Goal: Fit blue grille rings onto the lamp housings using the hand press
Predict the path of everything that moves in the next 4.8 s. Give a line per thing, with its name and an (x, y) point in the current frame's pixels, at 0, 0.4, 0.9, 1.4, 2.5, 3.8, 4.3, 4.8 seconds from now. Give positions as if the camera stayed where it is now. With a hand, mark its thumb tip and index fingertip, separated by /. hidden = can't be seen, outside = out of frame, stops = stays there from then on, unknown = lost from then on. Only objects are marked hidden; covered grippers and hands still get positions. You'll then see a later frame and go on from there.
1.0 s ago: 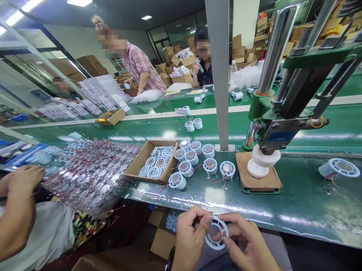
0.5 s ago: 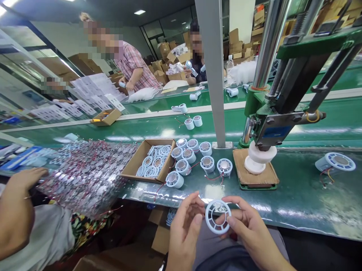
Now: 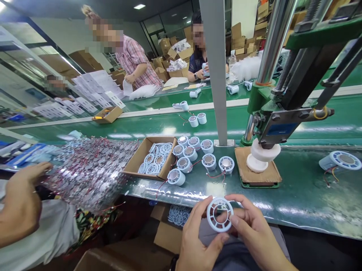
blue grille ring: (220, 215) (214, 225) (216, 216) (215, 217) (227, 194) (263, 159) (262, 161) (262, 157)
blue lamp housing with wires: (226, 165) (226, 165) (226, 165) (226, 165) (226, 199) (261, 163) stops
press lever with red knob: (341, 75) (341, 75) (341, 75) (341, 75) (341, 75) outside outside (346, 67)
left hand: (223, 231)/(209, 200) (204, 206)/(206, 217) (201, 221)/(196, 201) (220, 229)/(207, 201) (227, 203)/(224, 184) (267, 168)/(264, 149) (267, 169)/(253, 144) (164, 147)/(162, 142)
right hand: (227, 213)/(221, 201) (220, 226)/(215, 213) (223, 217)/(219, 206) (223, 221)/(219, 205) (228, 200)/(228, 178) unknown

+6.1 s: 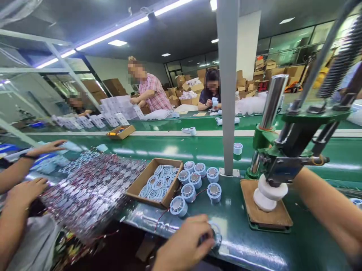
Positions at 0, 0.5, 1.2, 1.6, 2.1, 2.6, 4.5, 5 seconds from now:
press lever with red knob: (337, 117) (337, 117) (337, 117) (337, 117) (337, 117) (337, 117) (344, 99) (360, 102)
blue grille ring: (212, 236) (220, 232) (230, 258) (229, 259) (226, 255) (221, 254) (264, 194) (266, 196)
blue lamp housing with wires: (243, 184) (286, 262) (237, 229) (237, 229) (237, 229) (237, 229) (265, 199) (265, 200)
left hand: (204, 228)/(204, 233) (221, 243)/(219, 221) outside/(209, 230) outside/(221, 235) outside/(216, 233) outside/(211, 233) (270, 203)/(264, 185) (274, 208)/(264, 180)

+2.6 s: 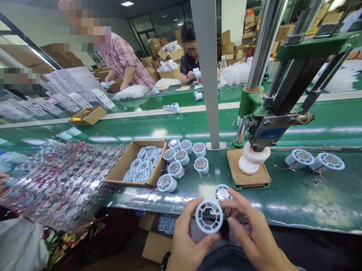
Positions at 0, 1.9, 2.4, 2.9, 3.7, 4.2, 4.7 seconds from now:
press lever with red knob: (327, 75) (342, 33) outside outside outside (350, 32) (350, 32)
blue grille ring: (209, 216) (249, 160) (251, 162) (253, 159) (288, 166) (316, 171) (316, 171)
blue lamp housing with wires: (223, 195) (250, 165) (250, 166) (251, 165) (285, 170) (311, 174) (311, 174)
blue grille ring: hidden hidden hidden hidden hidden (162, 158) (222, 213)
left hand: (213, 231)/(200, 201) (254, 168)/(250, 152) (257, 171)/(250, 148) (230, 167)/(231, 150) (172, 159)/(172, 152) (162, 169)/(168, 166) (214, 235)/(205, 200)

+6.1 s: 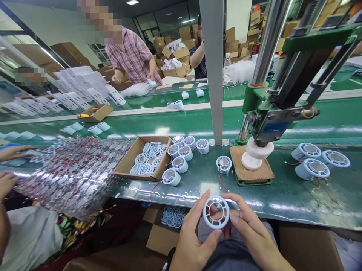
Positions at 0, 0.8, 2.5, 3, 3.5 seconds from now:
press lever with red knob: (329, 72) (329, 72) (329, 50) (361, 36) outside
blue grille ring: (216, 212) (201, 195) hidden (253, 157) (252, 156)
blue lamp housing with wires: (224, 164) (220, 181) hidden (252, 162) (251, 162)
blue lamp housing with wires: (203, 146) (203, 146) (203, 146) (203, 146) (210, 161)
left hand: (216, 228)/(206, 195) (205, 199)/(197, 183) unknown
right hand: (232, 214)/(218, 200) (218, 187)/(212, 167) unknown

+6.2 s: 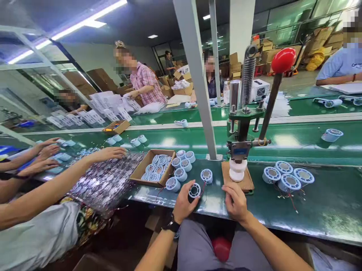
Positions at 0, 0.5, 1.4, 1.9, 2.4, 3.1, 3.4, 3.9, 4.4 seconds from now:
blue grille ring: (195, 190) (202, 235) (211, 214) (207, 223) (212, 220) (213, 215) (211, 217) (210, 214) (209, 223)
left hand: (197, 196)/(195, 184) (209, 253)/(182, 212) (218, 239)/(208, 206) (204, 222)/(206, 209) (195, 203)/(197, 210) (217, 233)/(209, 203) (218, 236)/(209, 204) (209, 221)/(208, 203) (204, 210)/(206, 216)
right hand: (227, 194)/(220, 191) (200, 233)/(206, 207) (217, 216)/(214, 199) (208, 236)/(205, 211) (214, 228)/(210, 206) (217, 220)/(213, 201) (217, 218)/(210, 203) (215, 219)/(210, 204) (214, 229)/(208, 208)

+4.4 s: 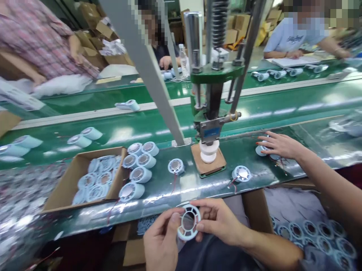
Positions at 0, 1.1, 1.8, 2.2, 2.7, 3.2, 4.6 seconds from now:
blue grille ring: (188, 222) (179, 217) (185, 220) (188, 220) (188, 230) (188, 233) hidden
blue lamp housing with wires: (241, 174) (182, 172) (182, 174) (182, 174) (182, 174) (182, 174) (173, 181)
left hand: (180, 210)/(183, 213) (183, 229)/(175, 208) (164, 219)/(175, 207) (195, 235)/(180, 204) (190, 244)/(181, 215) (187, 246)/(181, 215) (93, 156)/(88, 152)
right hand: (196, 230)/(185, 204) (185, 178)/(177, 168) (190, 232)/(185, 202) (192, 237)/(190, 203) (201, 238)/(194, 206) (201, 238)/(195, 211) (175, 178)/(171, 168)

